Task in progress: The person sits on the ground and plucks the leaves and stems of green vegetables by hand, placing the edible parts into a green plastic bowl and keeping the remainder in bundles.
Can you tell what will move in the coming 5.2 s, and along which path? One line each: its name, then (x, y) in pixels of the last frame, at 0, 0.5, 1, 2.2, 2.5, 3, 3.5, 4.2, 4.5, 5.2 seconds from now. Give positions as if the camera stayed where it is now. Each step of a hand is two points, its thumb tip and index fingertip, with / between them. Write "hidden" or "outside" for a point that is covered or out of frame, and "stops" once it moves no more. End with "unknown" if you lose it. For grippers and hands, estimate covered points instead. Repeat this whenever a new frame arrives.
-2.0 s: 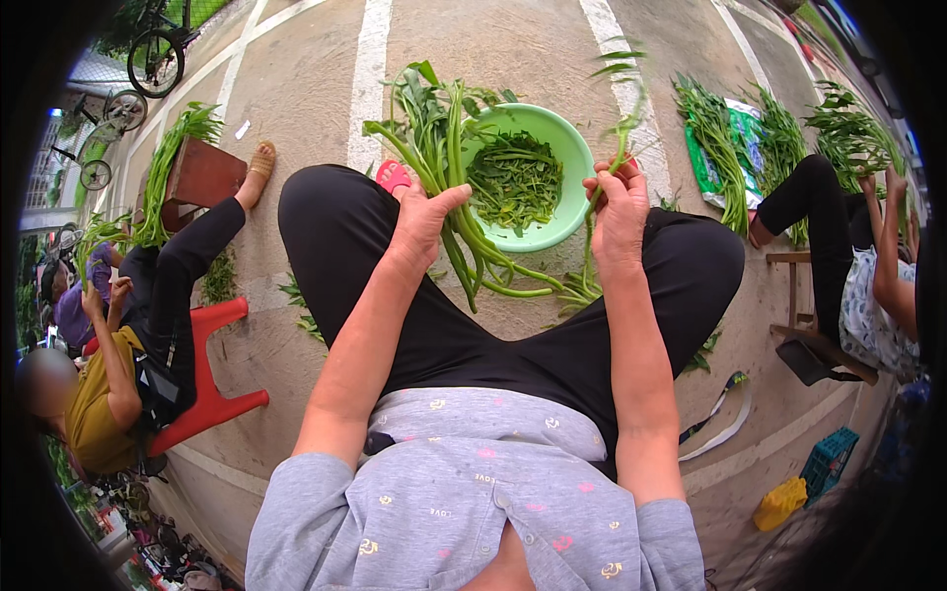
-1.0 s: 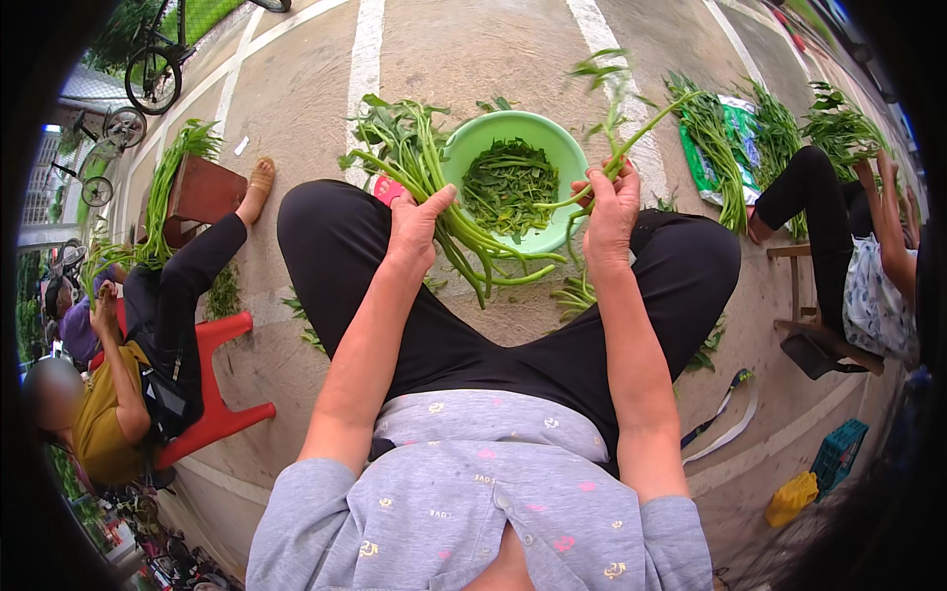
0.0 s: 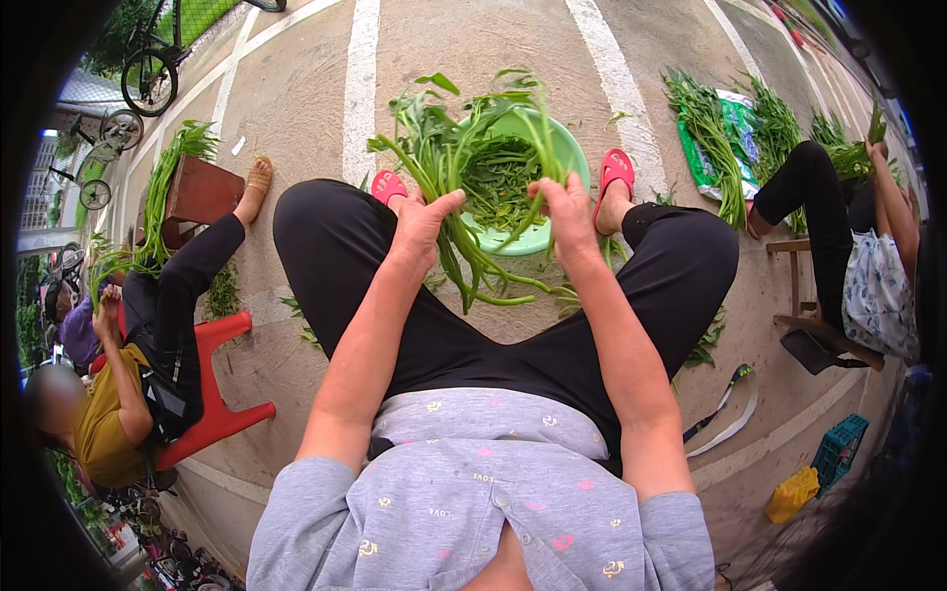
bunch of water spinach stalks: (550, 170) (499, 193) (533, 178) (583, 165) (503, 197) (590, 169) (494, 203) (548, 173) (588, 167) (503, 200)
left hand: (460, 193)/(455, 184) (472, 195)/(471, 186) (463, 196)/(465, 191) (459, 195)/(459, 191) (475, 199)/(479, 188) (451, 194)/(453, 190) (464, 187)/(471, 185) (460, 203)/(460, 189) (451, 198)/(447, 187) (482, 209)/(477, 179)
right hand: (543, 178)/(543, 183) (480, 217)/(486, 208) (519, 190)/(519, 185) (558, 164)/(558, 161) (490, 222)/(494, 205) (572, 166)/(572, 162) (481, 233)/(486, 210) (531, 182)/(530, 173) (562, 166)/(569, 162) (485, 228)/(480, 199)

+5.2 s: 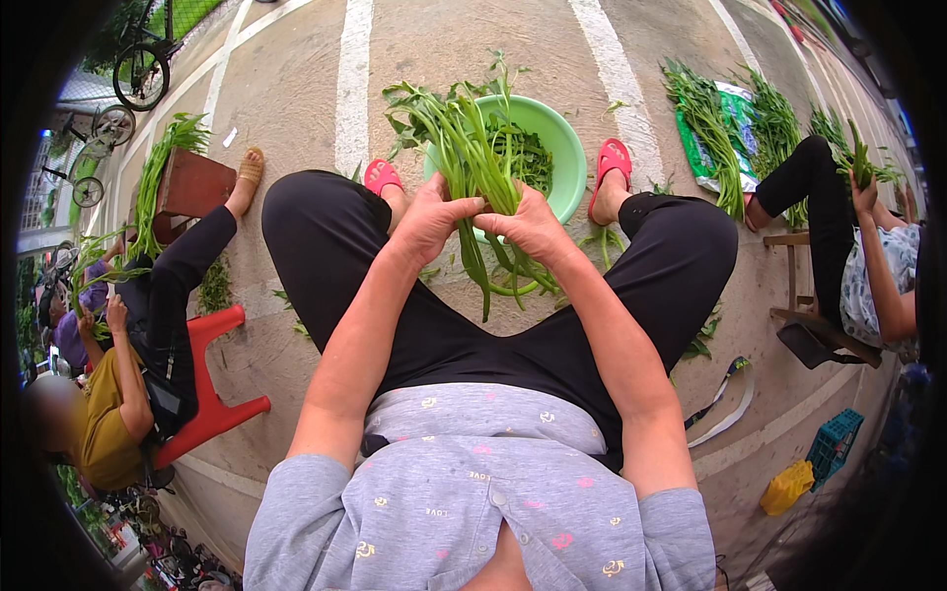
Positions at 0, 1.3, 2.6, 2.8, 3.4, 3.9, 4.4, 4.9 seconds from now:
bunch of leafy water spinach: (454, 180) (419, 175) (424, 179) (418, 179) (440, 178) (454, 175) (393, 170) (448, 169)
bunch of water spinach stalks: (500, 189) (551, 166) (568, 161) (607, 161) (500, 181) (508, 182) (604, 158) (516, 176)
left hand: (479, 199)/(473, 168) (447, 172)/(440, 160) (455, 178)/(443, 165) (441, 173)/(429, 163) (477, 196)/(473, 165) (481, 196)/(472, 165) (411, 171)/(394, 155) (471, 183)/(466, 166)
right hand: (482, 218)/(477, 188) (524, 182)/(529, 170) (548, 165)/(550, 164) (578, 159)/(581, 161) (491, 209)/(485, 186) (496, 206)/(489, 188) (584, 155)/(583, 159) (499, 199)/(498, 186)

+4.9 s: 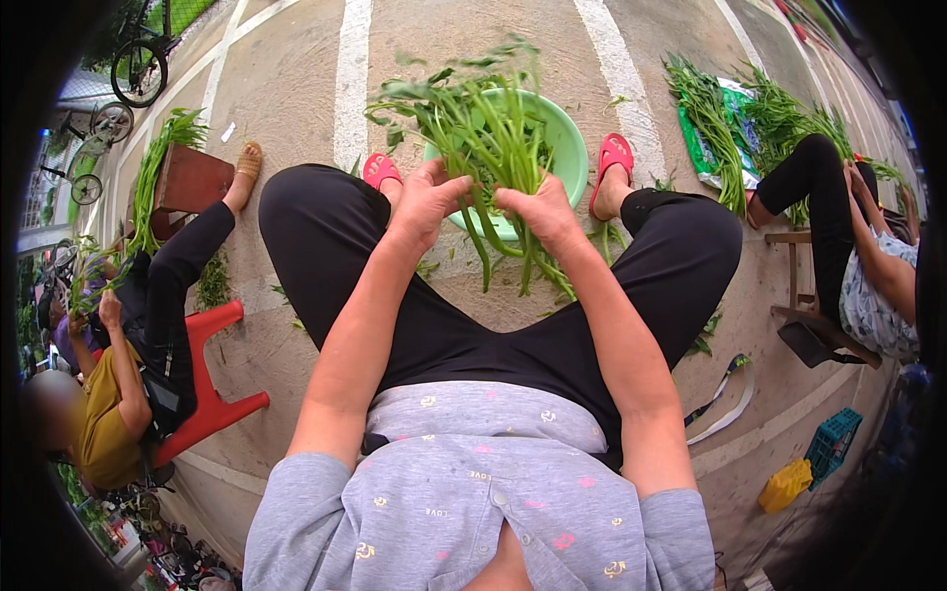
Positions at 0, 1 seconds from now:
bunch of leafy water spinach: (447, 163) (397, 163)
bunch of water spinach stalks: (516, 170) (605, 153)
left hand: (470, 177)/(465, 159) (409, 154)/(406, 146)
right hand: (499, 193)/(497, 180) (583, 146)/(585, 147)

